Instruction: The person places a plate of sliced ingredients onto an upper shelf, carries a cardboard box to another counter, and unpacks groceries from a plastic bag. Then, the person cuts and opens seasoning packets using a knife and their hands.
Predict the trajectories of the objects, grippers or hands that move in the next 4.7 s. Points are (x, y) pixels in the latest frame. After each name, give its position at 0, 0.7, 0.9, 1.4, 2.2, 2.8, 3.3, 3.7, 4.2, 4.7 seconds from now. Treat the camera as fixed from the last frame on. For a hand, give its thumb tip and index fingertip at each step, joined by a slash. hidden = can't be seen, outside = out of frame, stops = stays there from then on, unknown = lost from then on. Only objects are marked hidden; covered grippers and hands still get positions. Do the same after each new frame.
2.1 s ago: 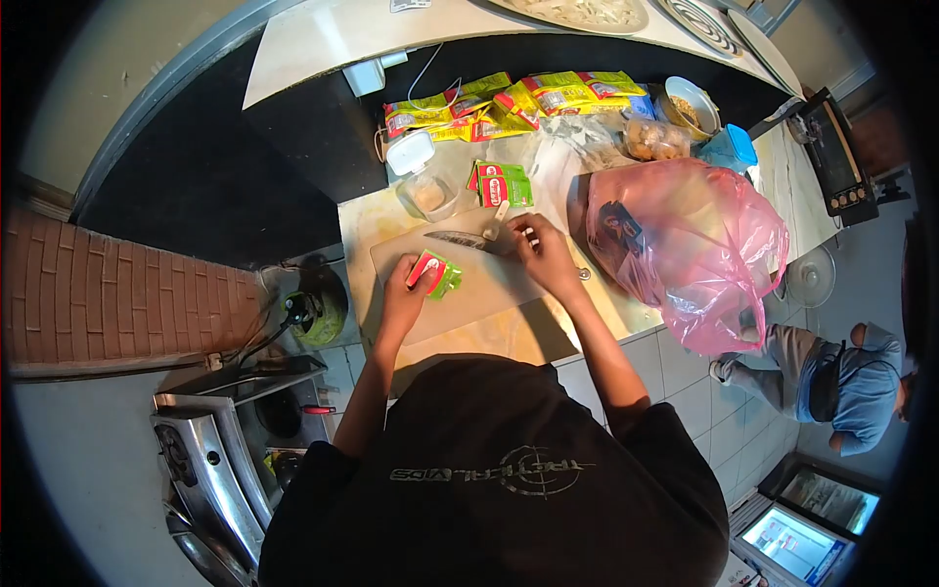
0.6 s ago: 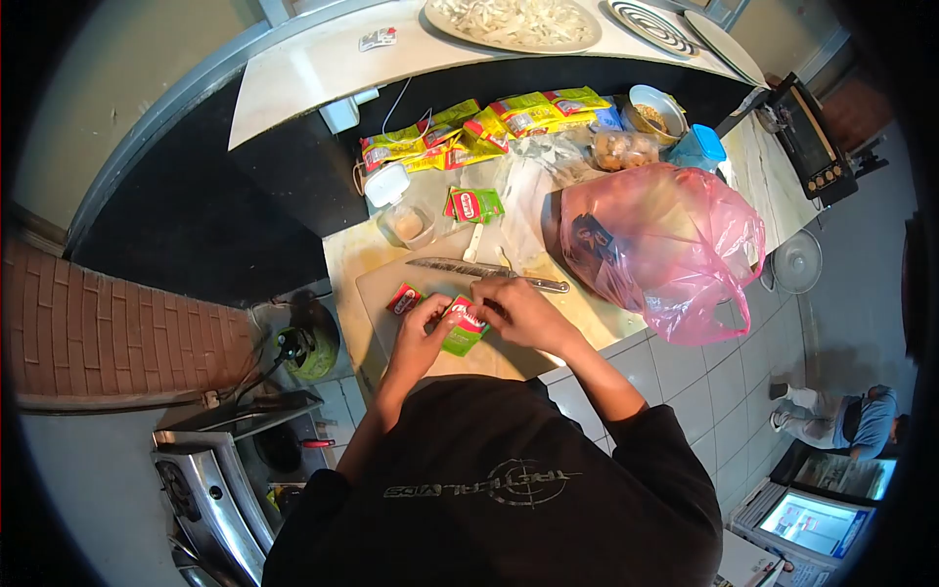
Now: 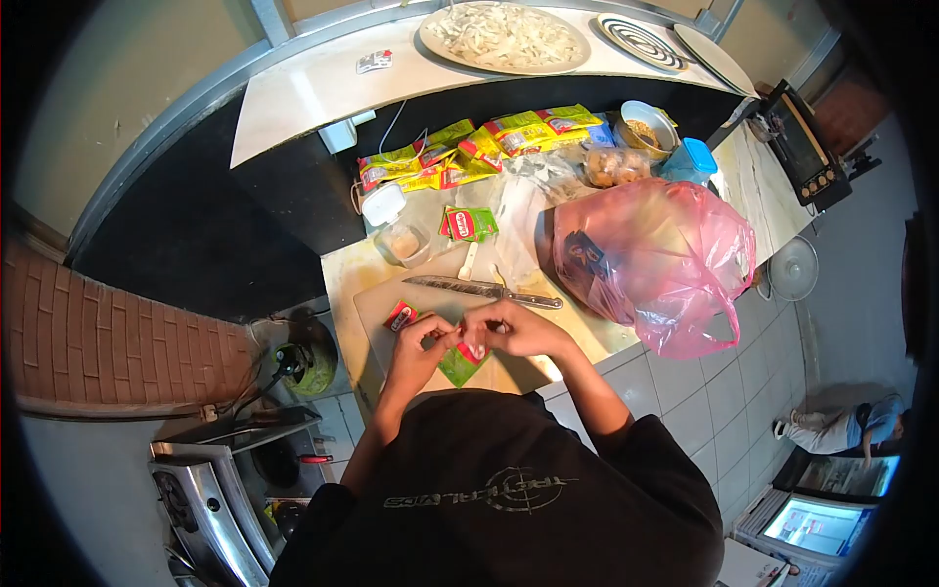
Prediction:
green and red seasoning packet: (462, 360) (471, 351) (471, 345) (470, 339) (453, 337) (450, 343) (444, 327) (434, 335) (448, 331) (442, 322)
left hand: (456, 335)/(453, 333) (456, 328)/(452, 327) (455, 325)/(450, 321) (455, 324)/(448, 321) (446, 325)/(435, 324) (449, 327)/(440, 329) (434, 318)/(432, 318) (426, 316)/(422, 319) (442, 318)/(436, 321) (435, 318)/(429, 322)
right hand: (467, 338)/(482, 338) (466, 336)/(483, 336) (465, 343)/(478, 342) (475, 321)/(480, 322) (475, 308)/(475, 304) (464, 331)/(466, 325) (455, 316)/(460, 311) (443, 323)/(451, 318) (452, 310)/(458, 304) (453, 309)/(461, 306)

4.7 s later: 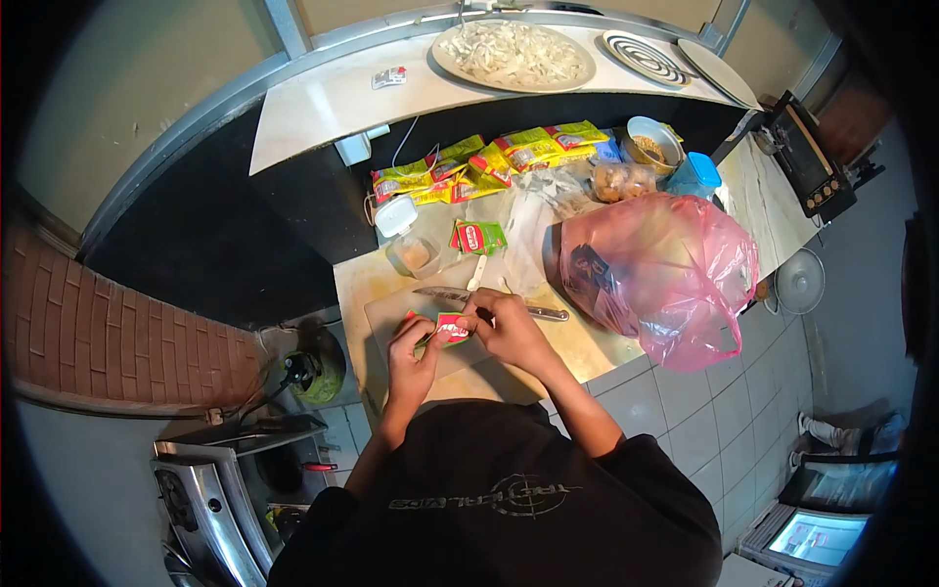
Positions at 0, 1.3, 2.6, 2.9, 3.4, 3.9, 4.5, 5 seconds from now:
green and red seasoning packet: (450, 330) (436, 328) (464, 333) (463, 337) (469, 326) (465, 312) (447, 319) (461, 337)
kitchen knife: (475, 298) (491, 303) (498, 358) (500, 361) (498, 363) (491, 337) (477, 336) (483, 327)
left hand: (444, 326)/(438, 330) (421, 315)/(418, 315) (449, 315)/(447, 311) (449, 315)/(448, 313) (445, 327)/(450, 316) (459, 322)/(446, 316) (439, 315)/(433, 320) (457, 344)/(450, 349)
right hand: (462, 317)/(469, 315) (540, 328)/(536, 309) (542, 396)/(550, 391) (541, 401)/(548, 389) (534, 402)/(540, 387) (526, 383)/(537, 378) (522, 380)/(533, 374) (518, 364)/(525, 356)

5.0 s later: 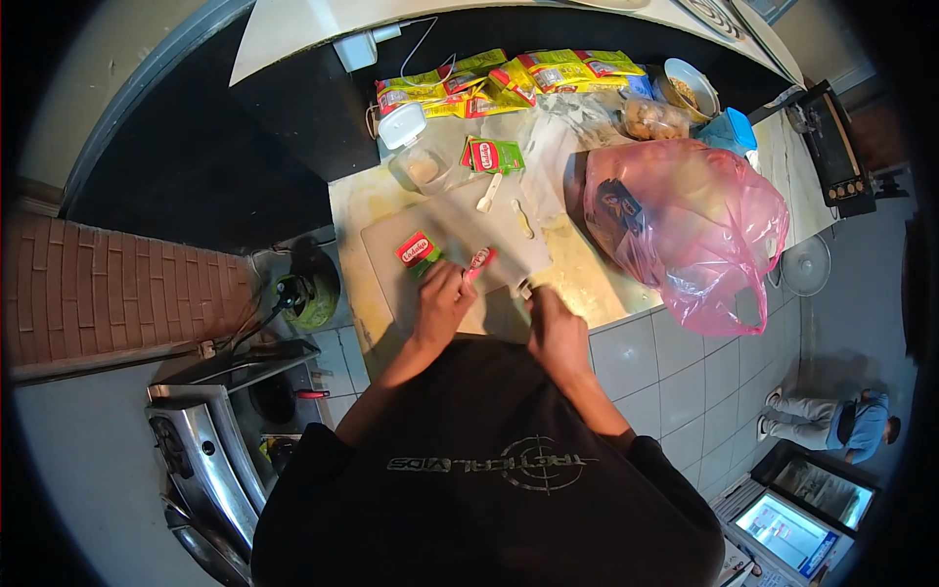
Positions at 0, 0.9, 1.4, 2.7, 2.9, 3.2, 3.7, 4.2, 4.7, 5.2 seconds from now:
green and red seasoning packet: (472, 269) (424, 242) (469, 278) (477, 280) (471, 286) (466, 284) (445, 271) (470, 268) stops
red top strip of seasoning packet: hidden hidden hidden (497, 252) (494, 257) (485, 247) (520, 200) stops
left hand: (467, 276)/(458, 281) (408, 234)/(413, 225) (461, 259)/(463, 259) (467, 264)/(468, 261) (460, 270)/(464, 265) (451, 281)/(464, 273) (438, 259)/(436, 253) (459, 261)/(466, 252) (452, 254)/(465, 251) (461, 265)/(465, 261)
right hand: (532, 304)/(542, 295) (550, 271)/(551, 257) (503, 261)/(507, 248) (499, 253)/(497, 259) (505, 255)/(511, 260) (503, 244)/(511, 245) (542, 210)/(542, 197) (471, 268)/(480, 243) (472, 267)/(470, 247) (479, 256)/(471, 244)

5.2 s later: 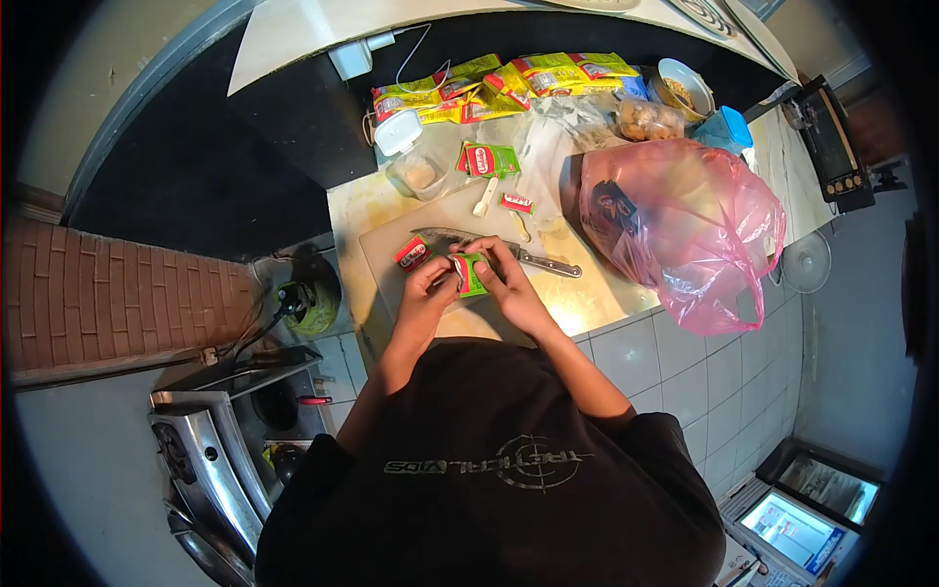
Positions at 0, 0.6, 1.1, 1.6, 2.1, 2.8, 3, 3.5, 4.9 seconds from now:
green and red seasoning packet: (469, 274) (465, 269) (462, 275) (441, 254) (438, 258) (455, 258) (451, 260) (436, 267) (417, 256)
left hand: (457, 269)/(462, 265) (454, 269)/(456, 268) (453, 271)/(457, 273) (445, 264)/(444, 273) (448, 269)/(445, 270) (461, 274)/(442, 250) (462, 282)/(447, 230) (455, 266)/(430, 237) (450, 253)/(429, 230)
right hand: (475, 260)/(467, 248) (471, 254)/(462, 244) (468, 257)/(458, 246) (459, 275)/(469, 265) (463, 274)/(463, 264) (470, 262)/(480, 254) (470, 265)/(475, 256) (452, 280)/(447, 259) (451, 258)/(438, 262)

